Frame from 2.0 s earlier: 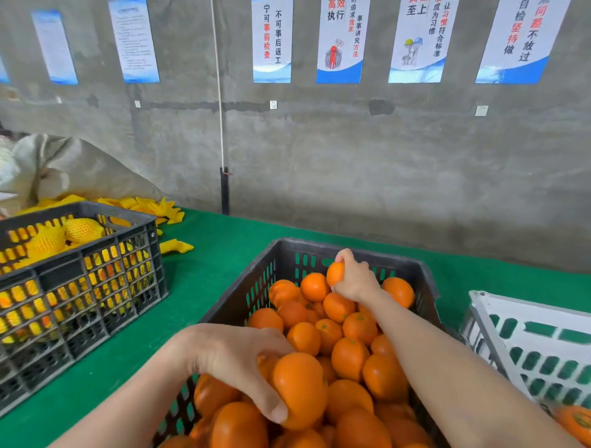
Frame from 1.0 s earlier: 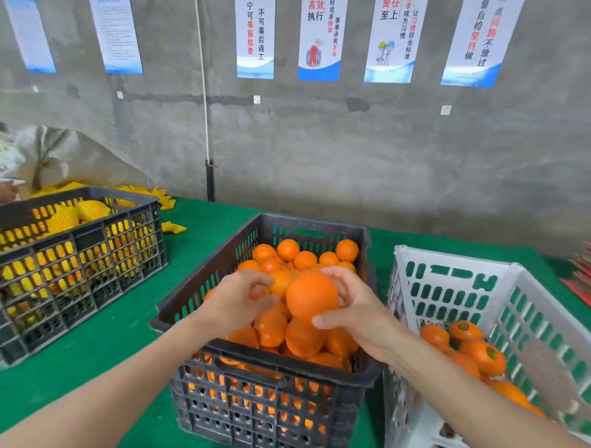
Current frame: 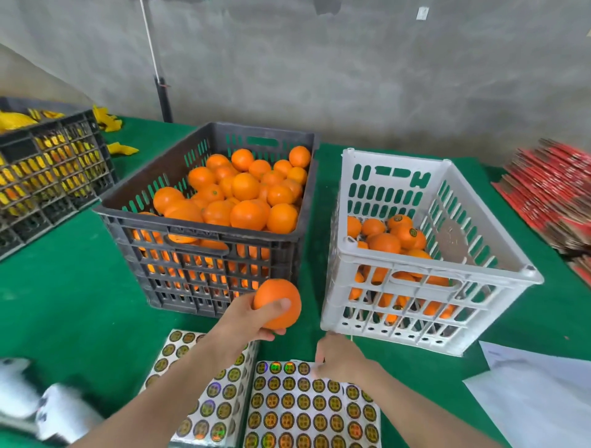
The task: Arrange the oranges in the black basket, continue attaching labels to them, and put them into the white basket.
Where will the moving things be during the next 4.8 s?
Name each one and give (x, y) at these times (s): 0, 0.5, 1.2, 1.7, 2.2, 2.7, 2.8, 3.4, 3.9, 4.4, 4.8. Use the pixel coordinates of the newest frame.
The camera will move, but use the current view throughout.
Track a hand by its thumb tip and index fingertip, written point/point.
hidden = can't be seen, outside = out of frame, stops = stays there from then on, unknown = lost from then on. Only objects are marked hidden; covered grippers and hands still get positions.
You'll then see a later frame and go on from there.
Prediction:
orange: (277, 304) (305, 328) (295, 302) (295, 296) (308, 311) (313, 308) (316, 307) (393, 244) hidden hidden hidden
sheet of round stickers: (300, 406) (306, 396) (327, 385) (295, 381) (302, 383) (297, 380) (305, 385) (309, 347) (309, 343) (273, 376) (268, 380)
left hand: (291, 305)/(281, 301) (316, 325)/(310, 329) (303, 293)/(310, 292) (304, 271)/(309, 299) (315, 322)/(324, 310) (320, 319)/(330, 306) (324, 317)/(332, 308) (316, 309)/(327, 282) (320, 292)/(327, 282) (330, 297)/(332, 307) (330, 307)/(333, 315)
right hand: (321, 367)/(332, 368) (315, 327)/(309, 326) (308, 329)/(309, 316) (311, 326)/(312, 327) (317, 304)/(317, 311) (310, 309)/(330, 259) (302, 339)/(309, 274) (392, 262)/(382, 249) (347, 281)/(346, 276) (337, 301)/(324, 293) (335, 310)/(325, 301)

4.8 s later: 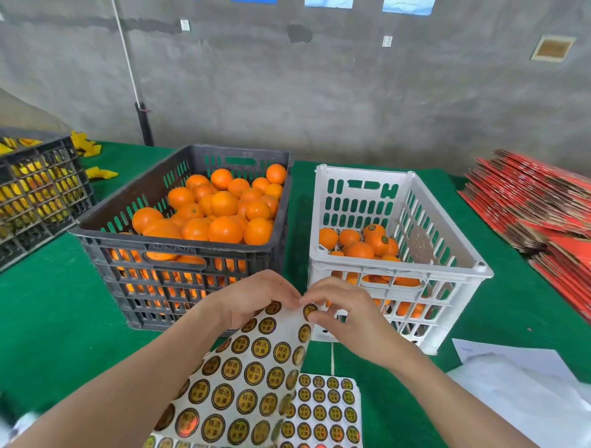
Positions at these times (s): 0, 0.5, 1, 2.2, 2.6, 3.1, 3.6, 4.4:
orange: (226, 230) (226, 230) (226, 230) (226, 230) (231, 225) (247, 190) (283, 207) (336, 227)
sheet of round stickers: (242, 381) (242, 380) (260, 392) (280, 362) stops
left hand: (301, 310)/(305, 317) (304, 316)/(311, 324) (304, 327)/(311, 334) (279, 225)/(282, 229) (242, 230)/(235, 203) (247, 173)/(257, 176) (282, 200)/(292, 193) (317, 235)/(327, 216)
right hand: (306, 312)/(295, 304) (306, 319)/(301, 315) (319, 302)/(317, 303) (289, 222)/(287, 227) (292, 209)/(287, 213) (290, 206)/(283, 214) (296, 216)/(300, 223) (319, 239)/(328, 206)

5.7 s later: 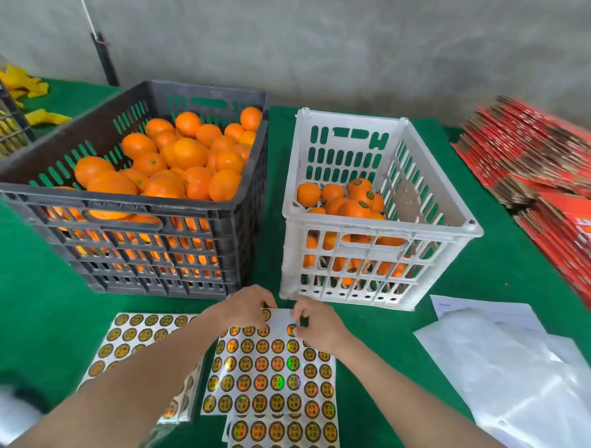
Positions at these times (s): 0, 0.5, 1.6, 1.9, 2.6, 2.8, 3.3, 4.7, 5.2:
orange: (225, 186) (225, 186) (225, 186) (225, 186) (225, 173) (199, 142) (197, 122) (388, 198) hidden
sheet of round stickers: (256, 365) (246, 368) (249, 372) (261, 333) stops
left hand: (262, 325)/(274, 310) (278, 314)/(265, 320) (281, 307)/(288, 319) (281, 262)/(283, 265) (229, 192)/(231, 156) (212, 172)/(205, 113) (196, 122)/(222, 116) (329, 173)/(337, 174) (291, 155)/(305, 153)
right hand: (296, 327)/(293, 319) (282, 324)/(277, 315) (297, 315)/(292, 317) (283, 212)/(274, 208) (245, 175)/(242, 119) (252, 155)/(253, 133) (228, 138)/(224, 137) (397, 206)/(389, 196) (333, 153)/(330, 128)

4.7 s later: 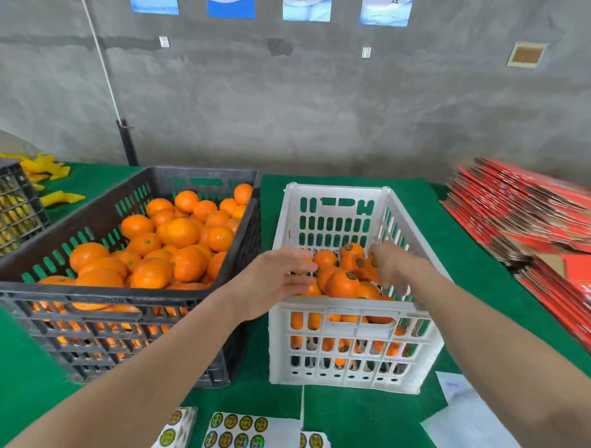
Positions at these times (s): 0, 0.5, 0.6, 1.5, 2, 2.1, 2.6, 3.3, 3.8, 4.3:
orange: (152, 274) (152, 274) (152, 274) (105, 252) (203, 400) (219, 406) (227, 396) (234, 383) (233, 386) (224, 374)
sheet of round stickers: (251, 432) (251, 432) (251, 432) (251, 432) outside outside outside outside outside outside
left hand: (306, 255)/(315, 254) (268, 241)/(281, 238) (226, 231)/(239, 227) (169, 279)/(142, 219) (217, 425)/(232, 384) (229, 424)/(243, 408) (235, 402)/(258, 389) (248, 363)/(260, 386) (241, 410)/(259, 365) (236, 411)/(259, 343)
right hand: (384, 277)/(376, 266) (313, 231)/(309, 208) (258, 232)/(253, 215) (239, 338)/(234, 346) (268, 403)/(271, 407) (264, 397)/(265, 402) (261, 404)/(257, 420) (246, 425)/(240, 425) (275, 384)/(267, 399) (250, 365)/(246, 379)

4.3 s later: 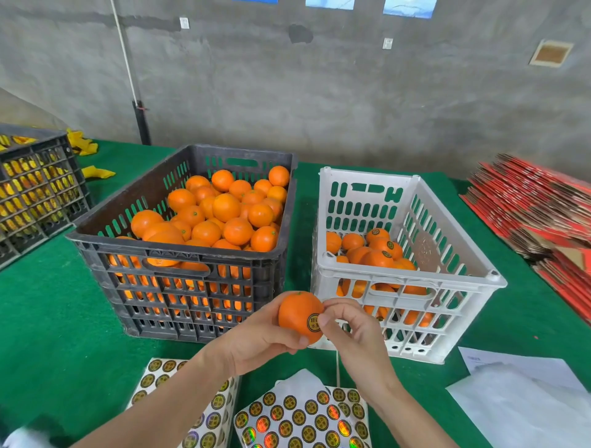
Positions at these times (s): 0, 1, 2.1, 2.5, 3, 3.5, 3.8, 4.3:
orange: (301, 318) (343, 242) hidden hidden hidden hidden hidden hidden
orange: (237, 231) (237, 231) (237, 231) (237, 231) (237, 231) (241, 232) (240, 192) (275, 219)
sheet of round stickers: (295, 416) (295, 416) (295, 436) (295, 434) (290, 394) stops
left hand: (310, 350)/(317, 301) (287, 294)/(303, 287) (294, 378)/(280, 382) (291, 373)/(300, 371) (282, 290)/(284, 294) (239, 246)/(256, 224) (245, 182)/(247, 182) (264, 199)/(285, 197)
right hand: (315, 317)/(315, 326) (349, 266)/(344, 235) (295, 384)/(296, 383) (304, 391)/(301, 397) (302, 259)/(293, 243) (276, 227)/(269, 191) (279, 218)/(276, 198) (299, 212)/(293, 219)

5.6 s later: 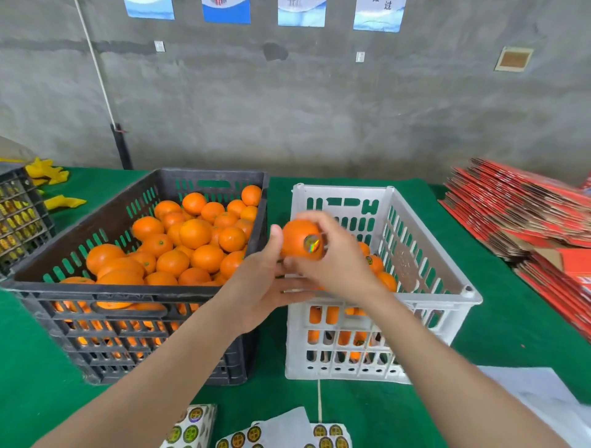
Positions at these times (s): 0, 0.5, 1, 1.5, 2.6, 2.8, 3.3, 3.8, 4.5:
orange: (302, 241) (374, 265) (393, 278) stops
orange: hidden hidden hidden hidden hidden hidden (208, 237) (245, 273) (273, 289)
sheet of round stickers: (270, 432) (270, 432) outside outside (288, 443) stops
left hand: (283, 227)/(312, 243) (279, 347)/(291, 362) (241, 436)/(252, 417) (265, 423)/(255, 422) (139, 270)/(124, 277) (137, 278)/(121, 280) (189, 219)/(215, 226) (245, 285)/(254, 242) (270, 306)/(283, 260)
right hand: (281, 259)/(290, 215) (375, 279)/(371, 255) (280, 414)/(274, 421) (264, 419)/(270, 424) (202, 258)/(189, 242) (204, 259)/(191, 243) (231, 240)/(227, 246) (262, 277)/(261, 283) (277, 287)/(297, 258)

